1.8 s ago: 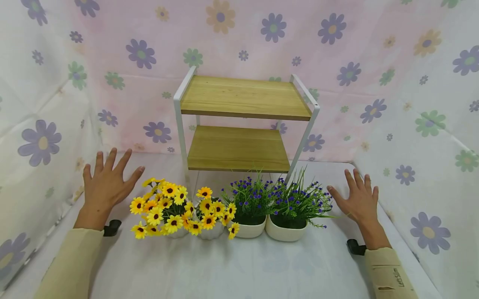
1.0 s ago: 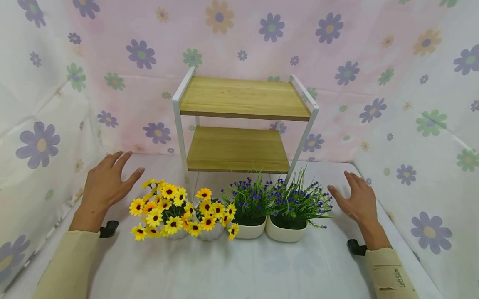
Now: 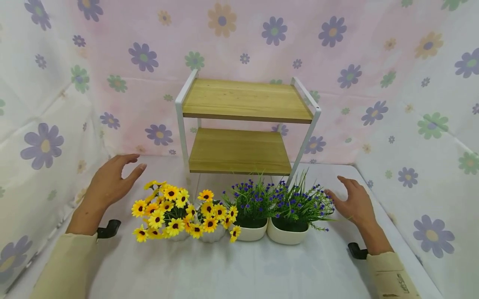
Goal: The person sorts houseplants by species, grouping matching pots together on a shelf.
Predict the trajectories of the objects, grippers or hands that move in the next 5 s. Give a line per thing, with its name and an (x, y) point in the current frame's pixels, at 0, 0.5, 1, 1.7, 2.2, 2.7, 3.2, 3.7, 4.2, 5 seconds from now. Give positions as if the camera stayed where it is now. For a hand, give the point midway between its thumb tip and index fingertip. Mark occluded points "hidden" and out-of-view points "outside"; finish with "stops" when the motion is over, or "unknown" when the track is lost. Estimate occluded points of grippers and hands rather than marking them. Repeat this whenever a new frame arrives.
purple flower plant in oval cream pot: (293, 215) (293, 215) (293, 215) (293, 215) (293, 215) (293, 215) (298, 212) (312, 200) (319, 186) (327, 161)
left hand: (137, 162) (147, 160) (159, 162) (178, 164) stops
right hand: (328, 184) (329, 191) (321, 198) (306, 204) (299, 217) (294, 221) (299, 219) (309, 208) (314, 196) (321, 173)

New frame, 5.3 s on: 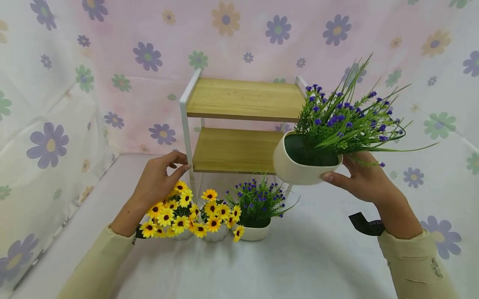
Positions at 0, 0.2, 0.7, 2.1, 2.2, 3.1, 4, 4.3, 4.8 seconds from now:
purple flower plant in oval cream pot: (325, 138) (318, 126) (298, 89) (227, 59) (225, 58) stops
right hand: (317, 154) (312, 143) (290, 110) (232, 73) (230, 73) (226, 77) (255, 89) (265, 103) (284, 141)

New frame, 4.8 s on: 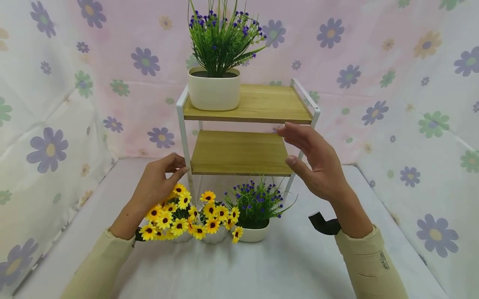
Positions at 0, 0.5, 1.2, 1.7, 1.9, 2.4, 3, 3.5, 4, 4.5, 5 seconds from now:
purple flower plant in oval cream pot: (254, 213) (254, 213) (254, 213) (254, 213) (254, 213) (254, 213) (254, 213) (254, 213) (255, 212) (255, 212) (260, 206)
right hand: (279, 142) (280, 167) (276, 189) (283, 188) (288, 185) (275, 203) (260, 214) (254, 215) (253, 216) (253, 216) (258, 208)

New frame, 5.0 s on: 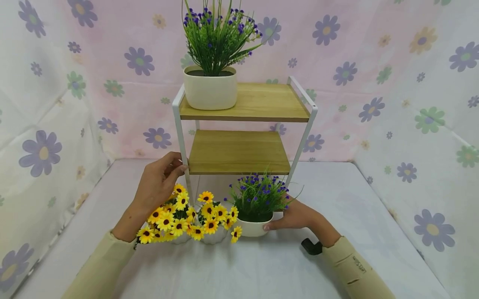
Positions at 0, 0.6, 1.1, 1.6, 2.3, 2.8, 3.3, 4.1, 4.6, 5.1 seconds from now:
purple flower plant in oval cream pot: (258, 205) (261, 199) (264, 195) (263, 193) (273, 177) (308, 115) (313, 64) (291, 58) (287, 61) (285, 61)
right hand: (256, 208) (260, 203) (261, 201) (260, 198) (270, 185) (298, 136) (304, 84) (288, 79) stops

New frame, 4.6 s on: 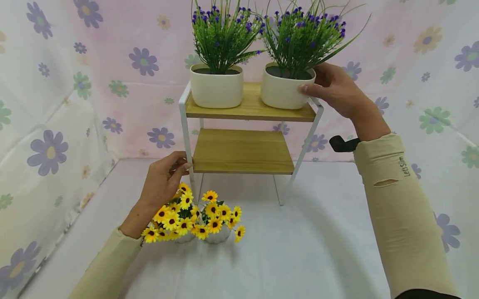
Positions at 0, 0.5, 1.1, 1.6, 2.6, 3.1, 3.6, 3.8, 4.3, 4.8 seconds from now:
yellow daisies in small white pot: (217, 221) (217, 221) (217, 221) (217, 221) (217, 221) (217, 221) (217, 220) (217, 220) (219, 216) (230, 199)
right hand: (294, 78) (295, 76) (333, 77) (299, 166) (222, 219) (216, 218) (213, 217) (213, 217) (216, 212) (229, 197)

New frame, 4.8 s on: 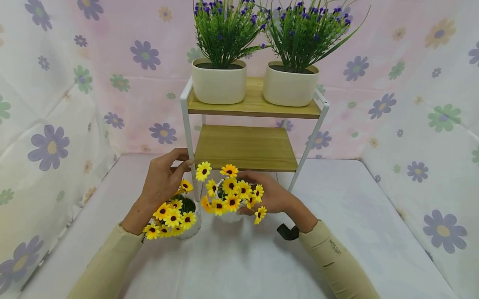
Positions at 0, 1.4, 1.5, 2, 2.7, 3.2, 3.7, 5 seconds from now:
yellow daisies in small white pot: (232, 197) (261, 140) (261, 140) (264, 138) (272, 136) stops
right hand: (231, 194) (262, 144) (262, 142) (266, 138) (273, 135) (271, 136) (274, 145) (193, 213)

